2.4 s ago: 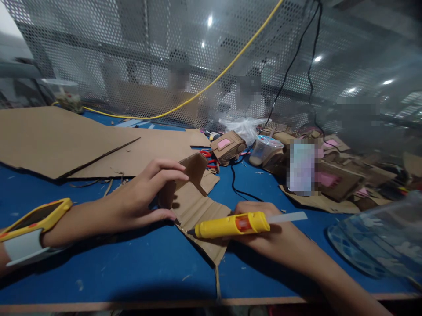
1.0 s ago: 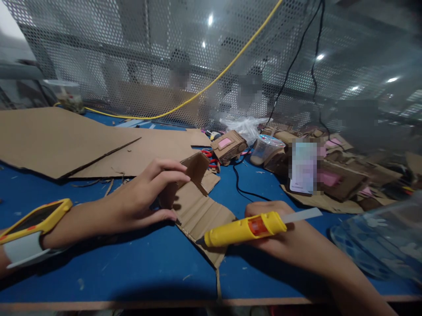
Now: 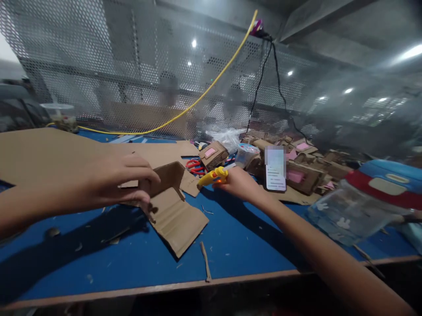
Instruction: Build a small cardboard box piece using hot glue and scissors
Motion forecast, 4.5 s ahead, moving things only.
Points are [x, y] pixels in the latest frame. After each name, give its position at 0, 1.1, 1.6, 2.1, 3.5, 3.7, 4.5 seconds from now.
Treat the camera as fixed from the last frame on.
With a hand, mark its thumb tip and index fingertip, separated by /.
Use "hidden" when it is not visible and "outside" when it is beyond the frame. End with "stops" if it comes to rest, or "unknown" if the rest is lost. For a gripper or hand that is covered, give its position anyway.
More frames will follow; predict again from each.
yellow hot glue gun: [214, 177] [214, 190] [211, 191] [210, 193] [219, 194] stops
left hand: [151, 185]/[156, 188] [164, 177]/[163, 181] [166, 175]/[167, 177] unknown
right hand: [214, 187]/[215, 182] [208, 204]/[209, 196] [200, 200]/[207, 196] [202, 199]/[212, 200] [219, 199]/[221, 199] [217, 200]/[219, 200] [216, 199]/[215, 198]

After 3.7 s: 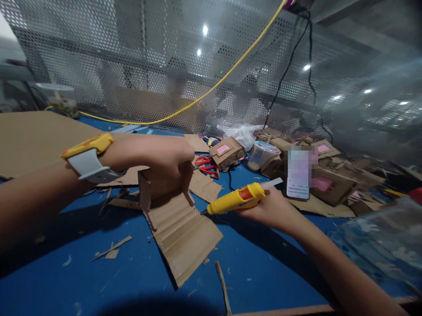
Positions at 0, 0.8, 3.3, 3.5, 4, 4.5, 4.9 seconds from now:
folded cardboard box piece: [175, 219] hidden [197, 170] [203, 173] [214, 181] [221, 182] [218, 183]
yellow hot glue gun: [237, 199] [235, 197] hidden [286, 199] stops
right hand: [235, 208]/[237, 208] [233, 207]/[232, 206] [231, 212]/[217, 173] [241, 234]/[212, 173] [240, 189]/[224, 177] [246, 183]/[231, 177] [243, 186]/[229, 182]

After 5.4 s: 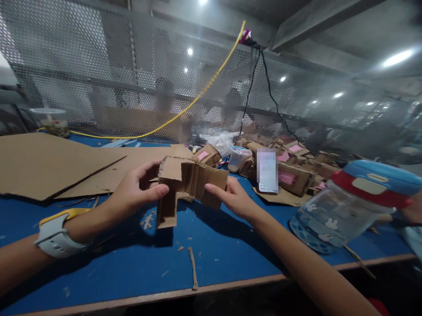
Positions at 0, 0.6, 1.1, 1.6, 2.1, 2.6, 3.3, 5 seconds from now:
folded cardboard box piece: [185, 183] [183, 190] [185, 191] [185, 185] [185, 187] [182, 190] [189, 208] [207, 151]
left hand: [179, 188]/[174, 166] [190, 201]/[172, 167] [198, 214]/[178, 168] [190, 200]/[178, 165] [185, 184]/[179, 170] [185, 178]/[179, 172] [182, 275]/[192, 174] [178, 180]/[184, 164]
right hand: [201, 186]/[199, 184] [195, 192]/[202, 202] [194, 196]/[179, 189] [198, 184]/[189, 186] [196, 183]/[209, 198] [195, 183]/[186, 201] [202, 196]/[201, 186] [212, 143]/[211, 158]

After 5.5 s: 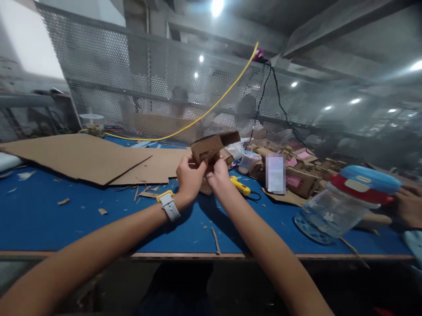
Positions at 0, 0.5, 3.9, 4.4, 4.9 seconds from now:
folded cardboard box piece: [212, 147] [210, 150] hidden hidden [168, 150]

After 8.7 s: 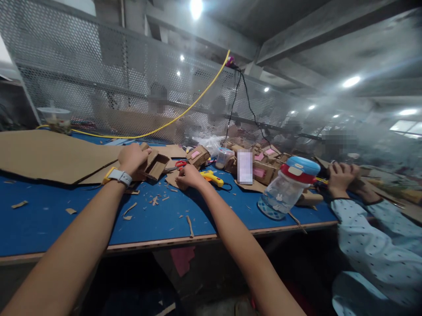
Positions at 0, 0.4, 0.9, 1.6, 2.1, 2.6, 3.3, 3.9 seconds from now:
folded cardboard box piece: [153, 167] [153, 167] [154, 166] [155, 166] [155, 165] [155, 165] [157, 167] [174, 154]
left hand: [149, 150]/[141, 154] [150, 150]/[141, 154] [150, 150]/[141, 154] [150, 150]/[142, 154] [150, 150]/[142, 154] [150, 151]/[141, 154] [155, 150]/[149, 155] [167, 144]/[164, 145]
right hand: [176, 179]/[179, 180] [174, 181]/[179, 182] [174, 182]/[178, 180] [216, 180]/[218, 182] [216, 186]/[215, 184] [216, 188]/[218, 185] [215, 185]/[220, 183] [181, 157]/[183, 164]

